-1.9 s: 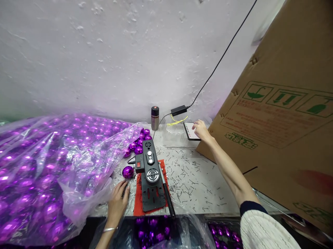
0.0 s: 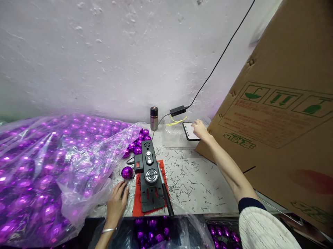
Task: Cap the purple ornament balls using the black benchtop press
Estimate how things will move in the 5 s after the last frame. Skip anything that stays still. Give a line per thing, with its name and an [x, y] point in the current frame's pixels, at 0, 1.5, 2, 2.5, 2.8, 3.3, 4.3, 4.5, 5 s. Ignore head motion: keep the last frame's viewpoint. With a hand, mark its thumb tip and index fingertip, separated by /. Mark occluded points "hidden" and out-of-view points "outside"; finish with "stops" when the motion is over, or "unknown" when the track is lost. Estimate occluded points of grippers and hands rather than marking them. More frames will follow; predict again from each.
right hand: [192, 131]/[189, 126] [196, 133]/[190, 132] [196, 134]/[190, 132] [196, 135]/[191, 134] [196, 135]/[190, 133] [193, 133]/[189, 130] [194, 135]/[189, 133] [195, 135]/[189, 132] [198, 137]/[192, 133]

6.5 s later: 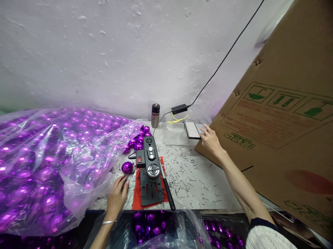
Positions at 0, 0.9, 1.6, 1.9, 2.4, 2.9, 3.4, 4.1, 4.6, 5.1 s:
right hand: [203, 140]/[197, 136] [201, 138]/[195, 132] [199, 136]/[193, 132] [199, 136]/[194, 134] [198, 136]/[193, 132] [199, 135]/[193, 130] [199, 135]/[194, 133] [199, 137]/[193, 133] [191, 135]/[201, 129] [184, 134]/[201, 130]

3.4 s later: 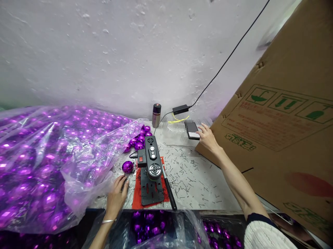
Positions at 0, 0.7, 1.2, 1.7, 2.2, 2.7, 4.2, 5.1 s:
right hand: [200, 136]/[194, 134] [199, 137]/[194, 134] [191, 135]/[202, 130] [185, 135]/[201, 130] [187, 135]/[199, 127] unknown

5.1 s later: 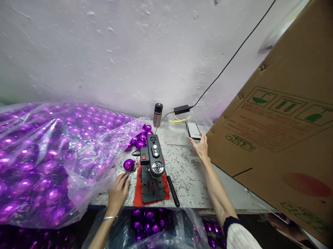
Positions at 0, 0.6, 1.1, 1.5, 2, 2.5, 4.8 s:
right hand: [190, 138]/[200, 131] [193, 140]/[200, 135] [194, 141]/[200, 135] [194, 141]/[199, 135] [194, 141]/[198, 136] [194, 141]/[200, 134] [200, 136]/[194, 133]

